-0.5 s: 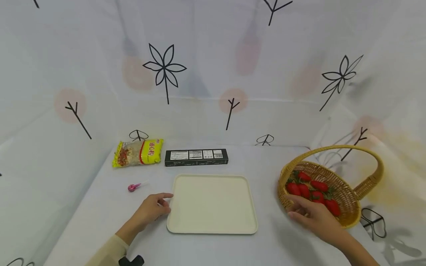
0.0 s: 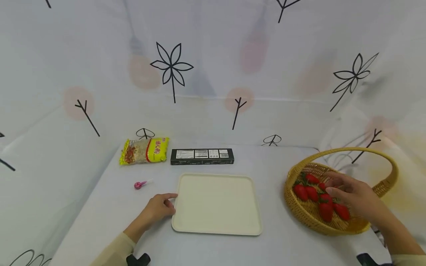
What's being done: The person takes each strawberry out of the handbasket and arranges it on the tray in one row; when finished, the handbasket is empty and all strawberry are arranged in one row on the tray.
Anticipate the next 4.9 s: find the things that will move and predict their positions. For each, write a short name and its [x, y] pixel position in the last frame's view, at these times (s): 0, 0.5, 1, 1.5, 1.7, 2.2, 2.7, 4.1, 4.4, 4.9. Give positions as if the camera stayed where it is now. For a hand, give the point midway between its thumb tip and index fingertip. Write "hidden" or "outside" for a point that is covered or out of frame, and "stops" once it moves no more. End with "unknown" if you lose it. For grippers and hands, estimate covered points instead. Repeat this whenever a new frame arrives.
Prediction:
red strawberry: [312, 179] [312, 179] [312, 179] [312, 179] [312, 179] [309, 178] [307, 178] [328, 171] [333, 178] [311, 179]
right hand: [332, 182] [330, 176] [323, 177] [320, 179] [318, 180] [314, 179] [312, 181] [334, 171] [339, 179] [317, 179]

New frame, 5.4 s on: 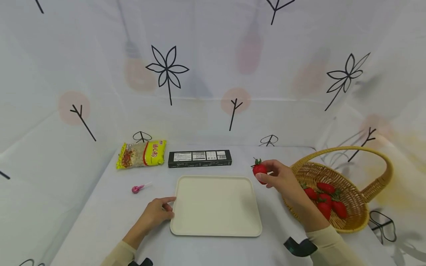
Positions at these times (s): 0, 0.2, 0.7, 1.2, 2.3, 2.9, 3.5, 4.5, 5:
red strawberry: [260, 171] [248, 170] [226, 170] [205, 174] [185, 188] stops
right hand: [264, 170] [253, 167] [230, 165] [209, 170] [190, 186] [188, 187] [195, 184] [244, 183] [264, 184]

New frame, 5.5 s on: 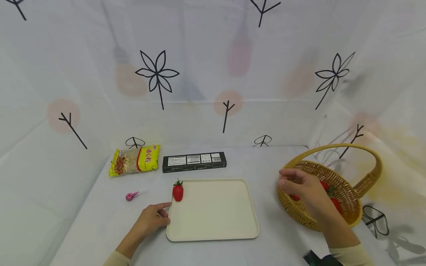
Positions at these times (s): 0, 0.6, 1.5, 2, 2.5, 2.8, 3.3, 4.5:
red strawberry: [324, 185] [324, 185] [324, 185] [324, 185] [324, 185] [317, 184] [314, 185] [309, 184]
right hand: [285, 178] [314, 170] [327, 167] unknown

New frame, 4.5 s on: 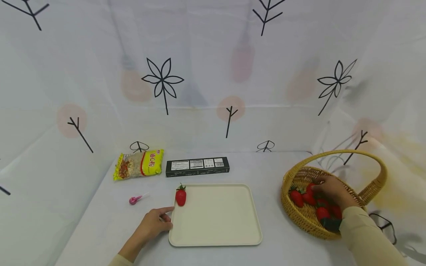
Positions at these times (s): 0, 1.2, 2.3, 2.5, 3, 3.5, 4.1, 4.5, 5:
red strawberry: [312, 190] [314, 182] [326, 182] [327, 185] [304, 178] [259, 172] [222, 175] [209, 181] [196, 191]
right hand: [321, 185] [318, 177] [333, 176] [334, 178] [310, 173] [264, 167] [226, 171] [212, 178] [199, 188]

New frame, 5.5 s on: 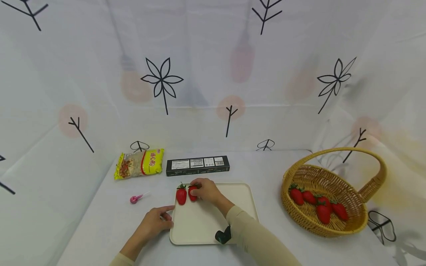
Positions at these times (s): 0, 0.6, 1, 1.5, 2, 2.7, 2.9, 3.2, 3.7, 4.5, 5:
right hand: [196, 189] [196, 190] [198, 189] [208, 186] [236, 191] [294, 182] [310, 178] [325, 176] [323, 171] [311, 181] [307, 188]

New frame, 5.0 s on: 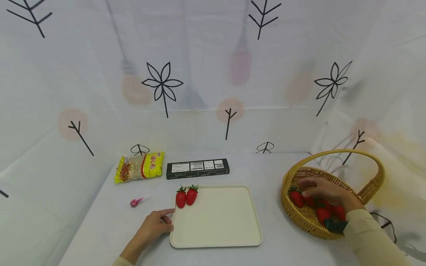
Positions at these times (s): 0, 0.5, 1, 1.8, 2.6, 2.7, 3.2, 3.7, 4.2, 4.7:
red strawberry: [308, 200] [308, 200] [309, 199] [309, 198] [312, 187] [313, 185] [320, 179] [324, 185] [298, 185] [257, 171]
right hand: [307, 190] [309, 192] [311, 198] [312, 197] [317, 182] [319, 180] [328, 175] [333, 179] [308, 180] [264, 167]

